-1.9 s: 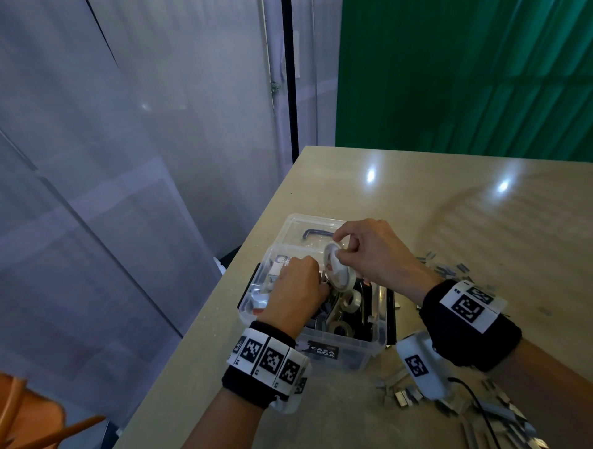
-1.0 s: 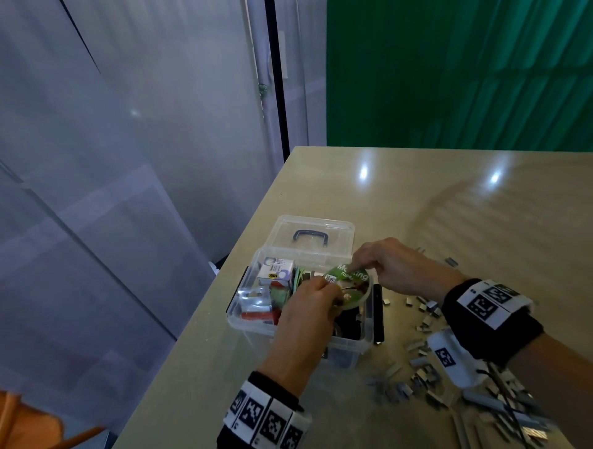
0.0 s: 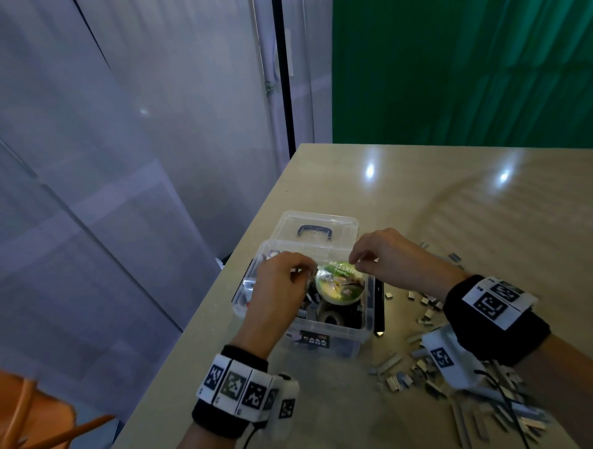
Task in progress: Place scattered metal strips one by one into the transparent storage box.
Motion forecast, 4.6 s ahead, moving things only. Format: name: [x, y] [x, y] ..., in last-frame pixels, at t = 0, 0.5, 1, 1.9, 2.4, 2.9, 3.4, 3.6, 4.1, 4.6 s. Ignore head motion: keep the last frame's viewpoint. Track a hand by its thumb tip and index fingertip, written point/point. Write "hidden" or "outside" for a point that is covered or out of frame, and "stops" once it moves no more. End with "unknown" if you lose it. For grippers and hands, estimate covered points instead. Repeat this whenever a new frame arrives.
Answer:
small metal staple strip: hidden hidden hidden hidden [447, 295] [317, 268] hidden hidden hidden hidden
left hand: [305, 269]/[316, 265] [389, 261]/[390, 254] [443, 341]/[432, 327] [432, 339]/[434, 330] [447, 295]/[452, 288] [317, 270]/[319, 268] [293, 279]/[293, 289] [305, 270]/[307, 280] [387, 268]/[396, 270] [449, 346]/[439, 320]
right hand: [358, 264]/[350, 264] [413, 274]/[406, 269] [494, 353]/[481, 328] [496, 347]/[485, 349] [451, 304]/[448, 306] [364, 289]/[361, 296] [312, 295]/[305, 299] [317, 286]/[310, 289] [391, 269]/[389, 272] [485, 350]/[477, 324]

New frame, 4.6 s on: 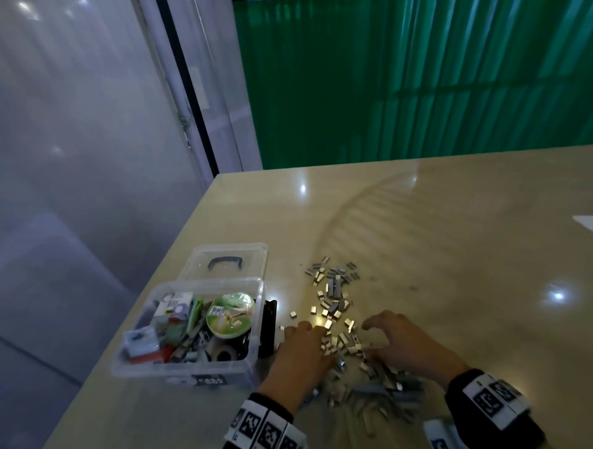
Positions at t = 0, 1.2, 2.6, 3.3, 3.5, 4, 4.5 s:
small metal staple strip: hidden hidden [219, 323] [188, 325] hidden hidden hidden
left hand: [335, 354]/[329, 330] [324, 362]/[327, 344] [181, 341]/[182, 329] [176, 321]/[178, 318] [199, 310]/[201, 305] [321, 321]/[321, 323] [317, 367]/[311, 353]
right hand: [365, 350]/[360, 326] [358, 355]/[357, 348] [220, 324]/[215, 325] [204, 324]/[187, 324] [225, 309]/[215, 307] [328, 331]/[329, 329] [357, 364]/[359, 333]

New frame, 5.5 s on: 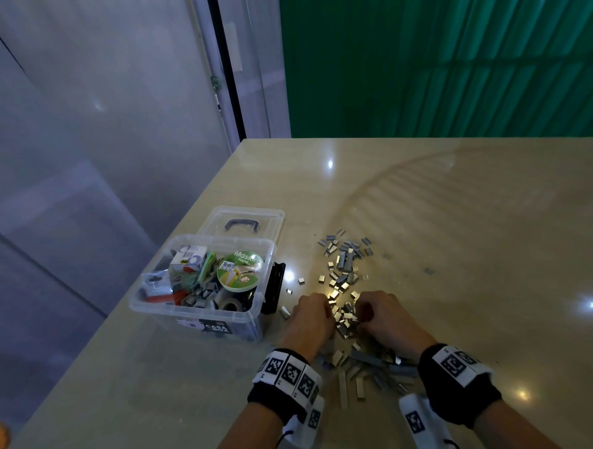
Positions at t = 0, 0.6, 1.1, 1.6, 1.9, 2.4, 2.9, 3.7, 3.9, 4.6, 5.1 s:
small metal staple strip: hidden [333, 313] [285, 270] [185, 281] hidden hidden hidden hidden hidden hidden hidden
small metal staple strip: hidden hidden [308, 269] [199, 276] [197, 281] hidden hidden hidden hidden hidden hidden
long metal staple strip: hidden hidden hidden hidden hidden hidden hidden hidden hidden [332, 287] [225, 262]
left hand: [332, 317]/[331, 313] [335, 315]/[329, 313] [285, 271]/[285, 268] [182, 280]/[182, 276] [173, 291]/[188, 284] [211, 266]/[217, 262] [328, 303]/[332, 307] [314, 335]/[311, 330] [325, 330]/[319, 326] [307, 287]/[304, 283] [187, 268]/[190, 262]
right hand: [357, 325]/[358, 315] [356, 312]/[351, 308] [311, 265]/[309, 267] [211, 272]/[201, 268] [201, 275]/[193, 274] [232, 266]/[228, 265] [336, 313]/[336, 314] [353, 355]/[360, 352] [353, 343]/[362, 342] [327, 300]/[324, 286] [218, 258]/[220, 248]

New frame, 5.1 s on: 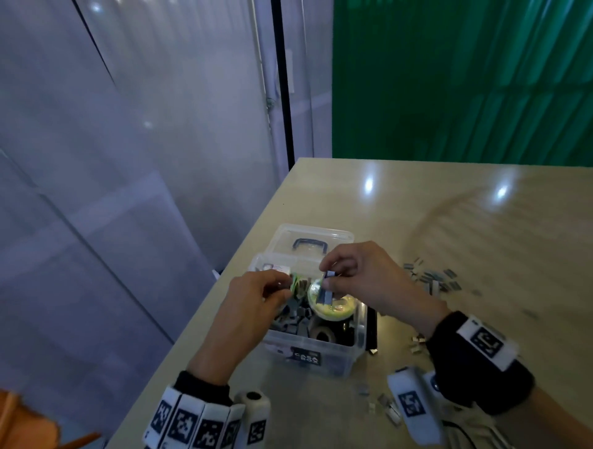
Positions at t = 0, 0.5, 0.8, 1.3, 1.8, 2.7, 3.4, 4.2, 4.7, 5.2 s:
long metal staple strip: [327, 288] [299, 297] [301, 301] [301, 301] [301, 301] hidden hidden hidden hidden hidden
left hand: [290, 291]/[292, 285] [282, 285]/[292, 285] [293, 268]/[295, 259] [379, 274]/[378, 267] [451, 329]/[437, 318] [436, 326]/[416, 303] [422, 324]/[418, 303] [421, 300]/[424, 296] [437, 287]/[430, 290] [388, 281]/[378, 279]
right hand: [324, 284]/[326, 274] [296, 279]/[300, 276] [309, 268]/[312, 268] [386, 272]/[387, 271] [462, 314]/[468, 314] [439, 289]/[457, 266] [442, 317]/[426, 296] [448, 306]/[440, 300] [456, 298]/[451, 294] [405, 263]/[403, 259]

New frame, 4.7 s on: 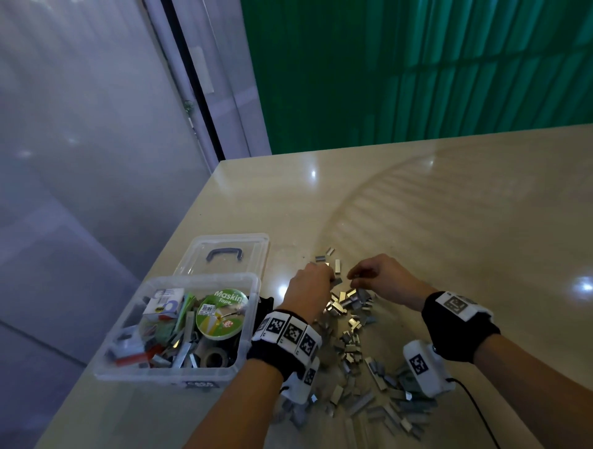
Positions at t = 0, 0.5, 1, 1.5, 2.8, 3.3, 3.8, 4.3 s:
metal staple strip: hidden [287, 271] [184, 294] hidden hidden hidden hidden hidden
small metal staple strip: hidden [265, 288] [157, 310] hidden hidden hidden hidden hidden
left hand: [334, 278]/[330, 281] [264, 289]/[257, 287] [148, 310]/[156, 307] [168, 290]/[176, 285] [188, 284]/[194, 279] [259, 276]/[262, 276] [342, 345]/[338, 332] [341, 342]/[343, 328]
right hand: [353, 285]/[349, 281] [283, 265]/[281, 262] [186, 279]/[193, 274] [191, 275]/[195, 281] [198, 294]/[198, 290] [285, 283]/[284, 279] [368, 349]/[360, 327] [361, 336]/[353, 325]

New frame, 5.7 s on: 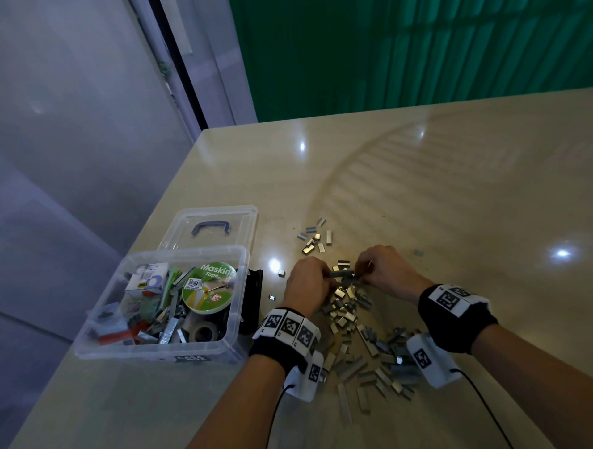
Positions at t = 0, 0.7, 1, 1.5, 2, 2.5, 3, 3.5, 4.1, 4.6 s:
small metal staple strip: hidden hidden hidden hidden hidden hidden [259, 264] [171, 282] hidden hidden
left hand: [333, 280]/[331, 276] [335, 277]/[332, 278] [325, 272]/[319, 268] [327, 283]/[325, 281] [325, 282]/[333, 279] [320, 280]/[328, 278] [255, 267]/[260, 262] [160, 281]/[166, 274] [141, 264]/[152, 253] [240, 235]/[246, 237]
right hand: [360, 276]/[356, 275] [365, 280]/[362, 280] [363, 275]/[358, 266] [352, 282]/[350, 280] [352, 284]/[349, 284] [353, 284]/[352, 282] [329, 265]/[330, 272] [277, 269]/[280, 267] [182, 255]/[173, 253] [256, 235]/[254, 237]

